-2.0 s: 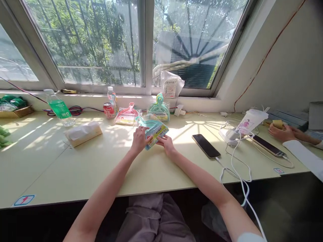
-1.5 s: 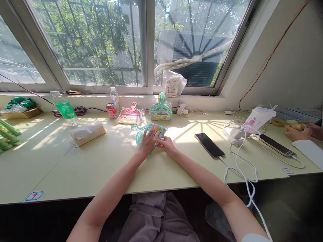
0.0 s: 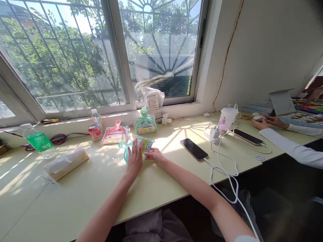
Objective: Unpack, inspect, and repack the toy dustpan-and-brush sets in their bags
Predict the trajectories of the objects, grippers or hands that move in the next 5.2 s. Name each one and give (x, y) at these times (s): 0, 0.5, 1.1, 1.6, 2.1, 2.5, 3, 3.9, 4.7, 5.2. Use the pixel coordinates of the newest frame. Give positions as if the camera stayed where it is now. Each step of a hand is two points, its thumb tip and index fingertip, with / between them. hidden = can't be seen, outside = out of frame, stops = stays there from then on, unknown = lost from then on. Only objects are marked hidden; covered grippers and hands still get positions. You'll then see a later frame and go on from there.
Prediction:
teal dustpan-and-brush set in clear bag: (138, 149) (140, 148) (145, 142) (150, 137) (148, 138) (144, 140) stops
left hand: (139, 155)/(144, 143) (140, 157)/(147, 151) (142, 151)/(144, 149) (144, 148)/(138, 139) (141, 145)/(143, 143) (145, 148)/(140, 148) (146, 150)/(141, 146) (145, 150)/(141, 144) (144, 148)/(141, 146) (144, 150)/(141, 146)
right hand: (142, 154)/(144, 151) (145, 152)/(147, 151) (149, 148)/(150, 147) (155, 144)/(156, 143) (154, 144)/(155, 142) (150, 145)/(151, 144) (158, 139)/(157, 140) (150, 146)/(151, 143) stops

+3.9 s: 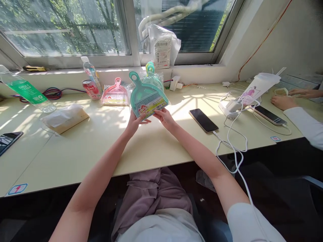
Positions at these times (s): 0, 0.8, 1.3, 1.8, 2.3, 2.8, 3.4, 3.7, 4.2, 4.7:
teal dustpan-and-brush set in clear bag: (147, 99) (148, 101) (148, 101) (155, 98) (155, 98) (152, 98) (150, 100) (151, 100) (146, 103) (140, 106)
left hand: (148, 114)/(143, 107) (148, 112)/(144, 110) (148, 114)/(143, 110) (153, 116)/(155, 113) (154, 117)/(155, 120) (143, 107)/(147, 107) (140, 106)/(143, 108) (149, 111)/(149, 109) (120, 103)/(139, 101) (131, 106)/(142, 104)
right hand: (154, 110)/(156, 107) (153, 111)/(156, 108) (154, 110)/(156, 107) (159, 105)/(161, 104) (160, 106)/(161, 101) (157, 105)/(160, 103) (156, 107)/(159, 105) (157, 107)/(160, 105) (153, 109)/(154, 107) (148, 112)/(148, 112)

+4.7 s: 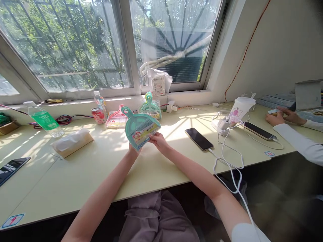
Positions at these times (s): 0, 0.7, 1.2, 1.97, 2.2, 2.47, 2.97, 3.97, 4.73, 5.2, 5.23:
teal dustpan-and-brush set in clear bag: (141, 129) (140, 131) (145, 135) (148, 133) (152, 131) (152, 130) (159, 126) (150, 108) stops
pink toy dustpan: (117, 118) (117, 118) (117, 118) (117, 118) (117, 118) (117, 118) (117, 118) (117, 118) (120, 118) (135, 157) (137, 159)
pink toy brush with white bristles: (117, 117) (117, 117) (117, 117) (117, 117) (117, 117) (117, 117) (117, 117) (117, 117) (120, 117) (133, 155) (135, 157)
clear plastic bag: (116, 119) (116, 119) (116, 119) (116, 119) (116, 119) (116, 119) (116, 119) (116, 119) (119, 119) (135, 159) (136, 161)
yellow printed label card: (116, 124) (116, 124) (116, 124) (116, 124) (116, 124) (116, 124) (116, 124) (116, 124) (116, 123) (141, 162) (143, 165)
left hand: (132, 129)/(142, 127) (135, 134)/(134, 132) (136, 138)/(138, 136) (139, 137)/(141, 136) (145, 137)/(146, 135) (146, 136)/(147, 134) (151, 139)/(142, 127) (142, 120)/(140, 117) (132, 123)/(128, 119) unknown
right hand: (147, 134)/(148, 133) (157, 134)/(155, 131) (159, 129)/(156, 128) (156, 129)/(154, 131) (160, 128)/(156, 127) (159, 129)/(157, 124) (164, 128)/(164, 122) (161, 118)/(160, 113) (151, 122)/(148, 119) (145, 141)/(146, 138) (145, 144)/(145, 140)

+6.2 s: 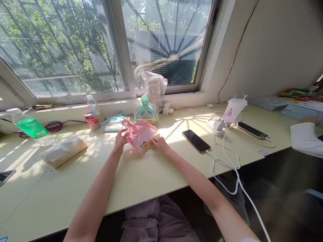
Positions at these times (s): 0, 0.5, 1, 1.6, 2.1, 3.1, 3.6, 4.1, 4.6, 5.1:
pink toy dustpan: (142, 135) (141, 129) (138, 129) (149, 133) (157, 126) (154, 146) (131, 142) (138, 150) (137, 149) (140, 146)
pink toy brush with white bristles: (140, 134) (140, 128) (136, 129) (147, 132) (156, 126) (154, 142) (160, 141) (163, 152) (164, 147) (168, 145)
clear plastic bag: (140, 137) (140, 130) (136, 130) (142, 132) (70, 130) (76, 145) stops
yellow printed label card: (148, 144) (152, 137) hidden hidden (190, 118) stops
left hand: (131, 131)/(128, 129) (128, 130)/(126, 126) (126, 131)/(123, 130) (137, 133)/(137, 131) (100, 133)/(89, 130) (146, 135)/(152, 132) (122, 135)/(121, 141) (130, 139)/(129, 139) (127, 138)/(126, 142) (128, 142)/(123, 149)
right hand: (150, 140)/(151, 144) (156, 131)/(158, 131) unknown

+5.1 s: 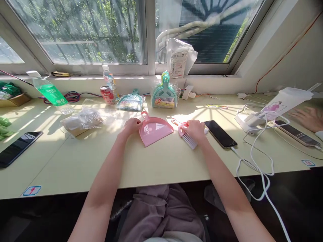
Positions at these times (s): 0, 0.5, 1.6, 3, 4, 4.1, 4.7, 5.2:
pink toy dustpan: (155, 130) (176, 135) (177, 132) (156, 119) (153, 117) (154, 116) (153, 115) (159, 116)
pink toy brush with white bristles: (186, 133) (175, 133) (175, 131) (155, 115) (152, 115) (153, 114) (153, 114) (159, 115)
yellow printed label card: (212, 106) (212, 106) (212, 106) (202, 99) (182, 122) (184, 120) (179, 123) (173, 123)
left hand: (142, 123)/(137, 129) (163, 129)/(163, 129) (159, 127)/(164, 128) (150, 118)/(151, 115) (151, 120)/(151, 116) (151, 120)/(150, 115) (152, 118)/(153, 115) (160, 124)/(158, 115)
right hand: (183, 128)/(185, 128) (171, 126)/(173, 126) (169, 127)/(170, 127) (195, 107)/(195, 108) (184, 127)/(183, 122) (183, 126)/(183, 122) (167, 122)/(165, 120) (171, 116)/(168, 114)

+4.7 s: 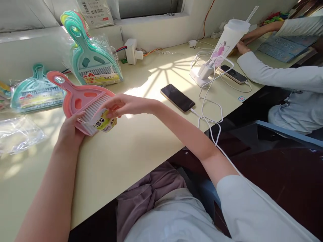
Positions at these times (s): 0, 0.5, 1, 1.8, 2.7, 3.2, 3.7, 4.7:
pink toy dustpan: (89, 108) (95, 107) (91, 105) (98, 108) (90, 106) (90, 111) (99, 108) (102, 107)
pink toy brush with white bristles: (87, 105) (93, 105) (88, 101) (96, 105) (86, 105) (85, 107) (94, 106) (97, 105)
yellow printed label card: (104, 121) (114, 114) (104, 97) (116, 102) (73, 127) (72, 132) (76, 137) (68, 139)
left hand: (88, 112)/(90, 107) (102, 118)/(95, 105) (102, 116)/(92, 103) (102, 114)/(96, 105) (90, 121)/(83, 106) (87, 126)/(82, 107) (97, 124)/(93, 107) (98, 127)/(98, 110)
right hand: (106, 114)/(102, 113) (117, 99)/(112, 98) (117, 102)/(113, 95) (114, 100)/(110, 94) (98, 121)/(100, 114) (93, 120)/(102, 109) (102, 114)/(110, 108) (107, 111)/(113, 104)

